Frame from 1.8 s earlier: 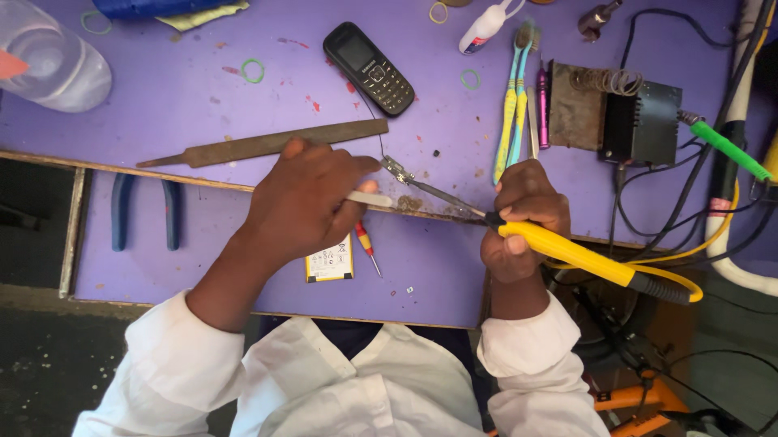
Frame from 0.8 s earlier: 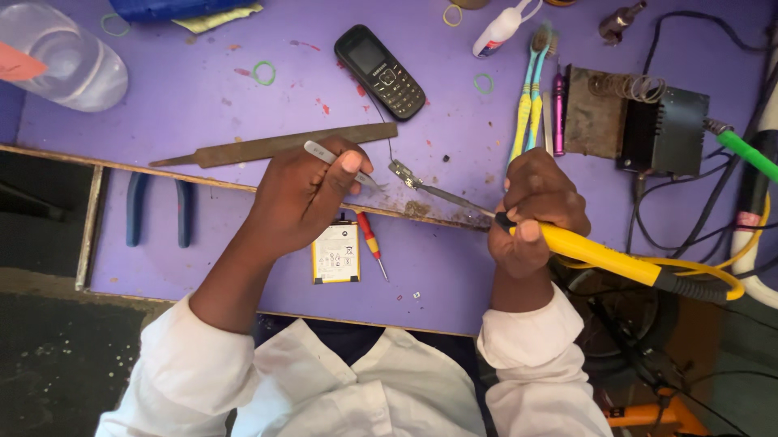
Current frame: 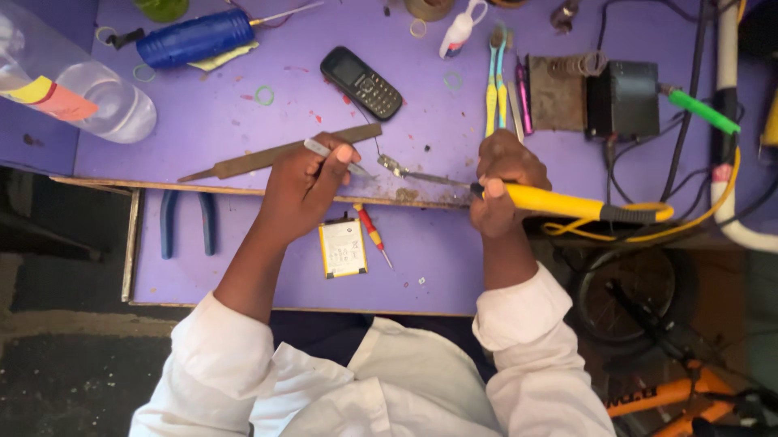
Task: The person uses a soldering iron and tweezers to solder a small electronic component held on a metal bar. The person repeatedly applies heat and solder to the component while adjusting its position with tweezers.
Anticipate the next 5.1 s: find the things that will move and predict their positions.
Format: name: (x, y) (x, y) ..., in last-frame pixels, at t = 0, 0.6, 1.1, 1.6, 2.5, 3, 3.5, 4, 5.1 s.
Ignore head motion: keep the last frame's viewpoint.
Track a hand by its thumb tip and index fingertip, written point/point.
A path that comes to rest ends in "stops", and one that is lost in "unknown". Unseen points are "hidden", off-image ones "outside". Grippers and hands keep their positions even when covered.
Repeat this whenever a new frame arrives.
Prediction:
yellow soldering iron: (535, 199) (509, 213) (527, 177) (524, 184) (532, 191) stops
left hand: (346, 151)/(354, 165) (331, 150)/(345, 160) (337, 140)/(347, 155) (350, 152)/(346, 158) (363, 169)/(360, 163) (336, 151)/(338, 155) (366, 179)/(361, 164) (366, 171)/(365, 168) (375, 171)/(368, 161)
right hand: (490, 181)/(490, 179) (468, 192)/(473, 188) (487, 165)/(486, 162) (489, 170)/(487, 169) (494, 178)/(493, 172) stops

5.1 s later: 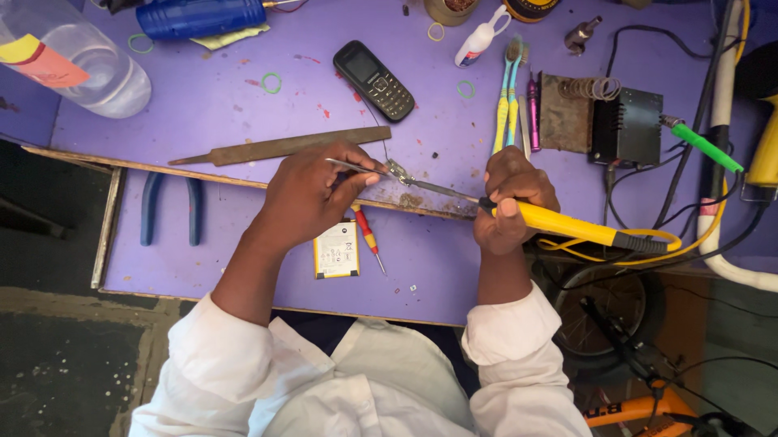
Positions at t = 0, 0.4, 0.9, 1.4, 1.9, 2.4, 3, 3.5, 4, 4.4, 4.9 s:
yellow soldering iron: (542, 218) (542, 220) (542, 220) (542, 211) (548, 174) (533, 98) (527, 95) (527, 90) (533, 102) (534, 109) (537, 111)
right hand: (505, 203)/(499, 197) (505, 202)/(501, 197) (507, 203)/(502, 196) (507, 196)/(505, 190) (512, 159)/(514, 162) (488, 106)/(493, 111) (476, 118)/(481, 115) (476, 108)/(482, 108) (480, 120)/(486, 119) (484, 128)/(490, 124) (484, 130)/(489, 125)

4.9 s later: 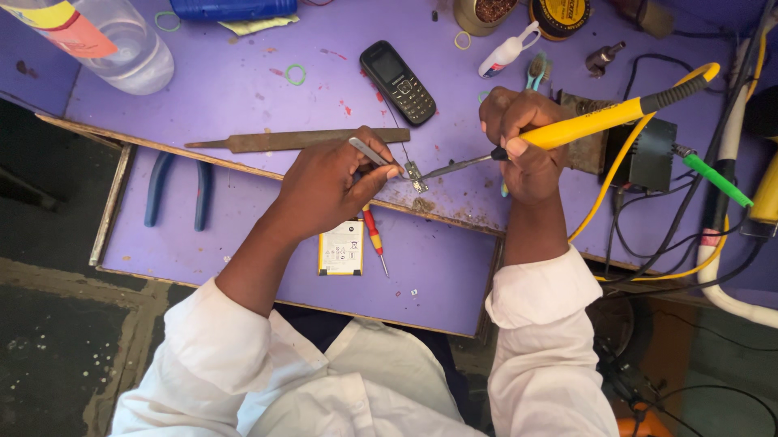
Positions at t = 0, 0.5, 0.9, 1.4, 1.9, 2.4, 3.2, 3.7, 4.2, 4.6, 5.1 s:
yellow soldering iron: (563, 132) (560, 125) (561, 127) (566, 127) (565, 125) (566, 125) (566, 133) (566, 141) (567, 149) (565, 165) (564, 183)
right hand: (509, 145)/(512, 141) (507, 134)/(510, 135) (507, 135)/(512, 135) (514, 135)/(517, 134) (514, 131)/(515, 133) (518, 130)/(519, 132) (516, 137)/(517, 139) (512, 153)/(516, 150) (522, 153)/(520, 148) (531, 163)/(526, 157) (534, 173)/(531, 171)

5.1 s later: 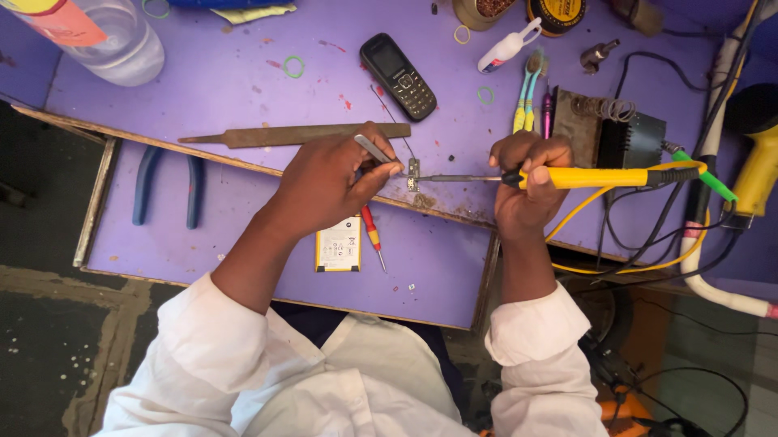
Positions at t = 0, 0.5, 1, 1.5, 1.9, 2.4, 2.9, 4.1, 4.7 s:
yellow soldering iron: (566, 178) (564, 194) (551, 220) (567, 228) (581, 196) (589, 206) (582, 206) (531, 215) (520, 218)
metal tweezers: (381, 154) (380, 154) (381, 156) (379, 150) (350, 145) (391, 209) (368, 204) (354, 198) (353, 194)
small circuit board with thin wire: (413, 175) (412, 174) (413, 176) (414, 177) (414, 178) (417, 181) (409, 176) (389, 161) (389, 157)
left hand: (398, 171)/(383, 158) (399, 172)/(382, 159) (398, 173)/(383, 159) (394, 170)/(378, 158) (377, 164)/(364, 151) (417, 209)/(403, 203) (389, 200)/(379, 195) (369, 189)/(357, 185) (367, 183)/(355, 183)
right hand: (538, 169)/(533, 166) (535, 188)/(533, 177) (531, 214)/(531, 199) (535, 213)/(539, 203) (560, 186)/(554, 173) (568, 194)/(560, 184) (560, 194)/(551, 183) (484, 200)/(490, 182) (468, 199)/(477, 183)

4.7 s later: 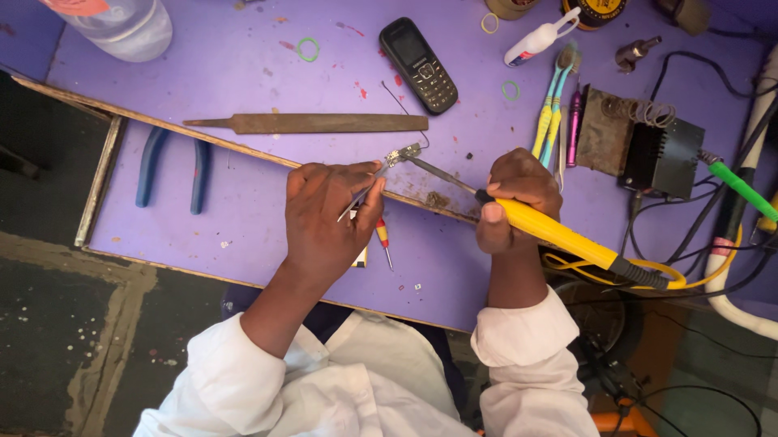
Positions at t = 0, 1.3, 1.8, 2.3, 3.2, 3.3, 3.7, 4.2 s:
yellow soldering iron: (541, 228) (517, 245) (516, 233) (519, 236) (520, 229) (521, 227) (518, 229) (511, 242)
metal tweezers: (362, 192) (361, 198) (358, 193) (354, 184) (356, 181) (355, 183) (347, 175) (350, 166)
left hand: (378, 181)/(365, 181) (377, 187)/(366, 188) (376, 181)/(363, 181) (375, 174)/(362, 172) (375, 172)/(363, 170) (375, 175)/(363, 171) (369, 177)/(363, 165) (375, 172)/(366, 160)
right hand: (486, 205)/(496, 187) (449, 209)/(469, 197) (450, 201)/(469, 190) (455, 204)/(473, 192) (457, 197)/(474, 186) (457, 199)/(474, 185) (459, 199)/(474, 188) (452, 209)/(469, 197)

